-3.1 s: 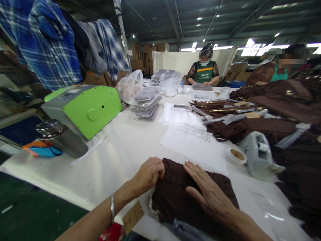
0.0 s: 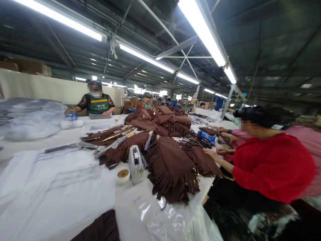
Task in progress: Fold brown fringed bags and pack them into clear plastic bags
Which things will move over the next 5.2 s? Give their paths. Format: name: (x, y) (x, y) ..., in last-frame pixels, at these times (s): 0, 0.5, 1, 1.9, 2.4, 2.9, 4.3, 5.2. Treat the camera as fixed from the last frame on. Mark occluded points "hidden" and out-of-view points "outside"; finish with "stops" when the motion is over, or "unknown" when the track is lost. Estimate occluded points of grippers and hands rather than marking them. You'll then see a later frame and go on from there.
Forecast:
large clear plastic bag with printed text: (63, 197) (63, 197) (63, 197) (63, 197) (63, 197) (63, 197) (56, 196) (57, 196)

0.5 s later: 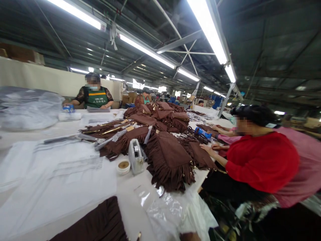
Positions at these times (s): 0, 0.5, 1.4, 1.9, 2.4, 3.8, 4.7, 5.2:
large clear plastic bag with printed text: (65, 187) (65, 187) (65, 187) (65, 187) (65, 187) (60, 184) stops

